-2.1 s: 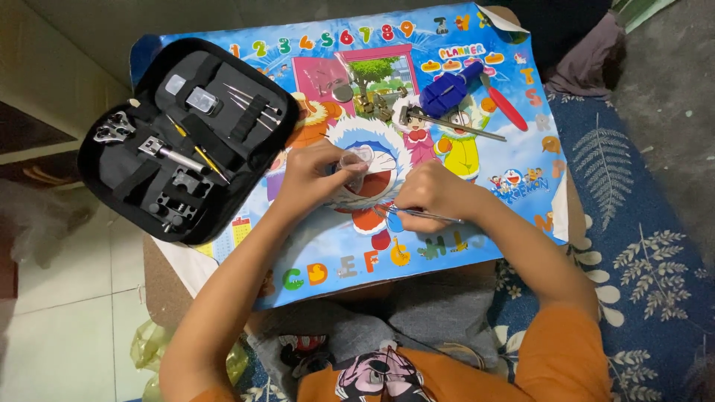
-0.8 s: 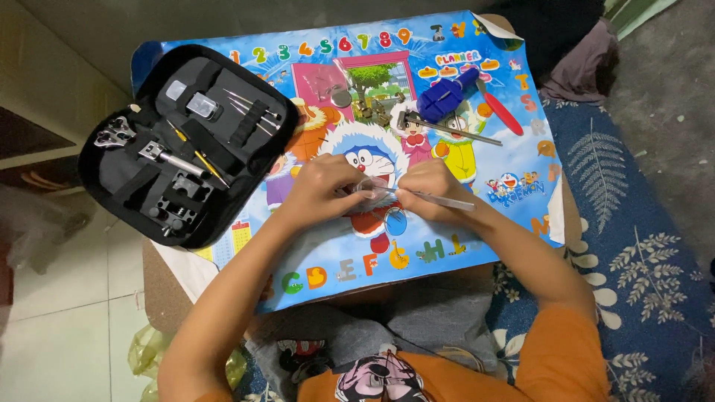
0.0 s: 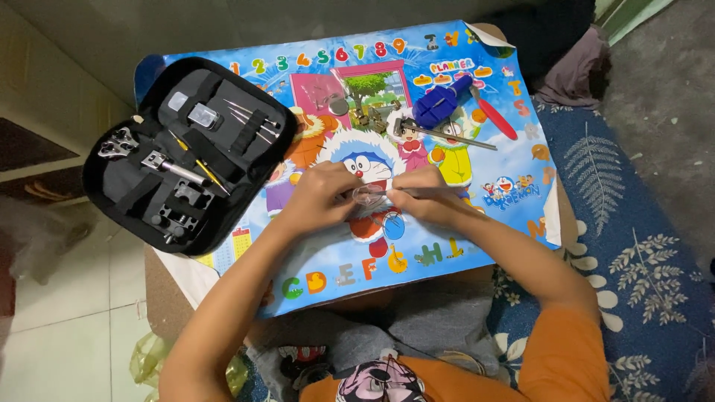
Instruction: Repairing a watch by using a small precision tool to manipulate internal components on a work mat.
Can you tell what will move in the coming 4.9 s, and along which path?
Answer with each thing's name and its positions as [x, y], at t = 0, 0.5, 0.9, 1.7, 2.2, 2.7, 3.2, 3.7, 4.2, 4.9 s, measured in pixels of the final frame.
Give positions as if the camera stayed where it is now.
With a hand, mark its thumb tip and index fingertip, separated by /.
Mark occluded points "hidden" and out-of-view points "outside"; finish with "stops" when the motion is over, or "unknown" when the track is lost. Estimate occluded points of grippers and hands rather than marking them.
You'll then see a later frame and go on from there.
small clear round plastic container: [369, 199] [367, 195] [366, 194] [368, 194] [358, 188] [353, 174] stops
metal tweezers: [422, 191] [409, 167] [406, 162] [427, 161] [427, 168] [384, 207] [388, 204] stops
left hand: [366, 197]/[361, 192] [361, 197]/[358, 196] [359, 195]/[355, 197] [358, 196]/[356, 197] [355, 183]/[353, 183] [357, 175]/[349, 176] [357, 174]/[346, 175] [357, 173]/[347, 174] [352, 170]/[350, 170] [355, 171]/[354, 167]
right hand: [390, 190]/[413, 210] [382, 176]/[395, 199] [377, 177]/[393, 198] [393, 173]/[394, 190] [395, 181]/[399, 194] [371, 205]/[377, 210] [372, 201]/[378, 207] stops

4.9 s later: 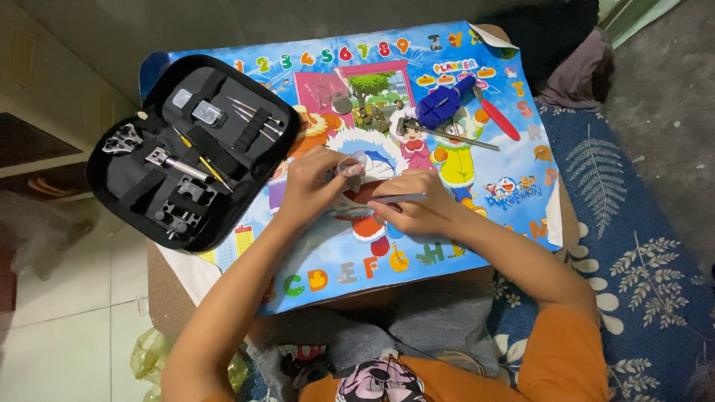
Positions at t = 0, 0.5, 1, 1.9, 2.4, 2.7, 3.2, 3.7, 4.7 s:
small clear round plastic container: [350, 169] [352, 167] [350, 165] [350, 165] [351, 166] [352, 168] [363, 188] [365, 191] [369, 196]
metal tweezers: [390, 199] [398, 190] [393, 200] [384, 203] [384, 204] [402, 195] [430, 170] [423, 185] [418, 189]
left hand: [356, 168]/[355, 164] [360, 169]/[355, 163] [357, 167]/[352, 163] [359, 168]/[352, 164] [358, 169]/[352, 164] [359, 171]/[352, 165] [370, 194]/[362, 184] [368, 193]/[361, 180] [371, 201]/[367, 190]
right hand: [374, 198]/[376, 201] [375, 193]/[378, 195] [373, 204]/[377, 208] [371, 203]/[377, 211] [368, 206]/[376, 213] [376, 202]/[383, 216] [402, 177]/[403, 203] [393, 183]/[385, 192] [391, 189]/[391, 203]

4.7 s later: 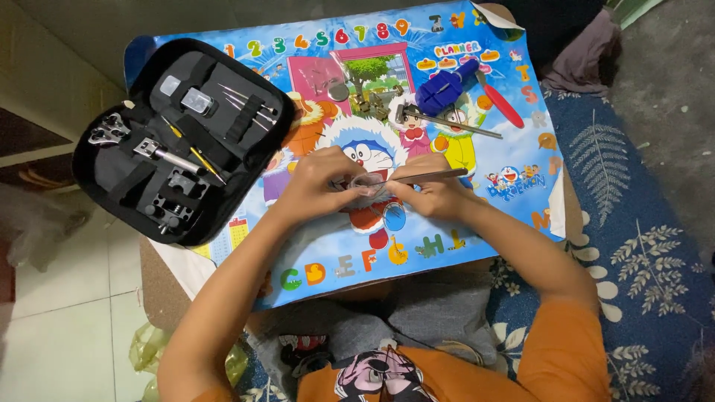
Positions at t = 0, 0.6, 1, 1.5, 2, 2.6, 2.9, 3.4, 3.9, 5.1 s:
small clear round plastic container: [368, 186] [367, 190] [367, 189] [363, 192] [365, 190] [370, 190] [367, 188] [361, 178] [357, 178] [342, 157]
metal tweezers: [419, 179] [414, 181] [409, 182] [397, 186] [402, 179] [410, 178] [430, 164] [441, 165] [451, 159] [381, 190]
left hand: [370, 191]/[366, 180] [369, 193]/[368, 182] [369, 195]/[368, 183] [370, 195]/[369, 187] [368, 189]/[367, 182] [369, 190]/[368, 183] [367, 189]/[366, 183] [365, 185]/[361, 175] [364, 186]/[360, 171] [356, 164]/[347, 150]
right hand: [391, 178]/[390, 193] [388, 181]/[387, 194] [383, 184]/[387, 200] [377, 188]/[384, 201] [378, 181]/[386, 195] [380, 178]/[390, 192] [394, 166]/[400, 183] [405, 161]/[406, 182] [422, 158]/[415, 176] [358, 195]/[373, 199]

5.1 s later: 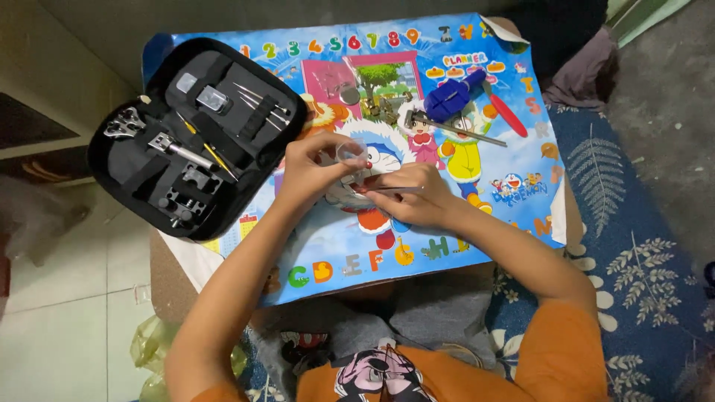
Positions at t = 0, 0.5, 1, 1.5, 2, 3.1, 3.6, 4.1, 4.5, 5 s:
small clear round plastic container: [351, 156] [351, 157] [350, 157] [355, 163] [369, 178] stops
metal tweezers: [389, 189] [392, 198] [395, 202] [437, 175] [435, 188] [440, 184] [433, 187] [431, 181] [431, 186] [432, 187]
left hand: [364, 163]/[356, 150] [360, 163]/[355, 151] [361, 164]/[355, 152] [366, 169]/[360, 155] [374, 185]/[370, 169] [374, 186]/[369, 168] [376, 189]/[370, 173] stops
right hand: [366, 193]/[380, 197] [367, 194]/[383, 204] [372, 190]/[384, 203] [408, 159]/[409, 176] [400, 174]/[406, 189] [408, 174]/[413, 189] [405, 177]/[411, 193] [403, 172]/[409, 188] [405, 177]/[408, 193] [405, 181]/[407, 195]

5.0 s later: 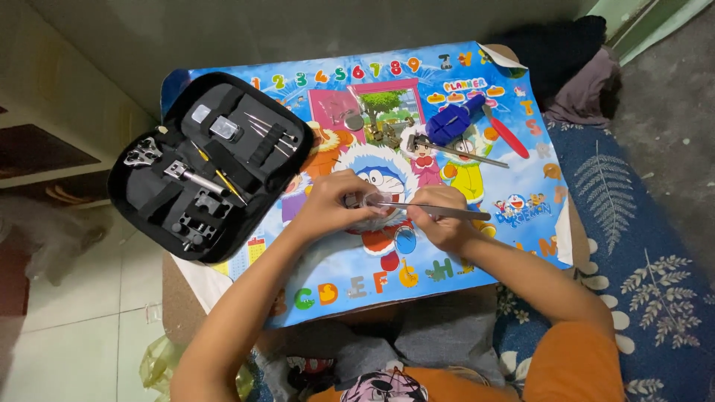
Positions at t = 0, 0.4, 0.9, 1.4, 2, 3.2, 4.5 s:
metal tweezers: [436, 210] [443, 219] [427, 238] [427, 252] [423, 253] [414, 250] [403, 245]
right hand: [409, 204]/[412, 217] [413, 215]/[418, 228] [403, 239]/[414, 241] [398, 254]/[412, 248] [394, 252]/[407, 249] [385, 252]/[398, 251] [376, 244]/[391, 244]

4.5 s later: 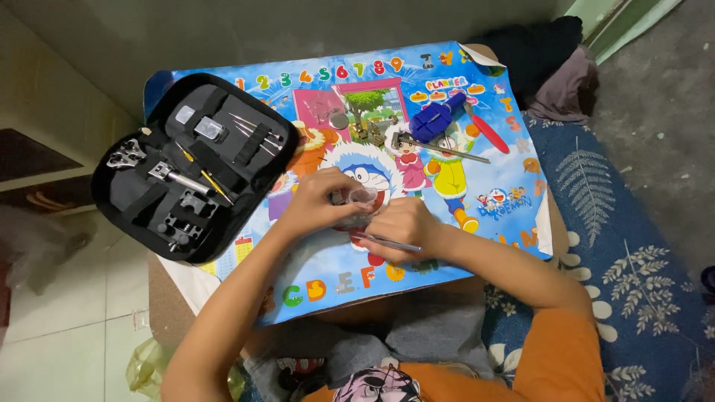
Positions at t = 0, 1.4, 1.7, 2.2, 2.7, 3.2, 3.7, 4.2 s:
small clear round plastic container: [362, 199] [354, 193] [354, 190] [353, 184] [352, 184] [358, 196] stops
metal tweezers: [387, 242] [380, 241] [382, 239] [384, 240] [392, 241] [418, 207] [431, 229] [383, 235]
left hand: [366, 211]/[359, 197] [363, 203]/[356, 188] [362, 200]/[353, 186] [361, 190]/[356, 182] [360, 190]/[355, 184] [366, 204]/[358, 193] stops
right hand: [359, 243]/[375, 242] [359, 240]/[374, 238] [359, 237]/[376, 239] [360, 237]/[376, 239] [365, 234]/[376, 241] [392, 200]/[390, 208] [394, 222]/[400, 232] [361, 232]/[377, 237]

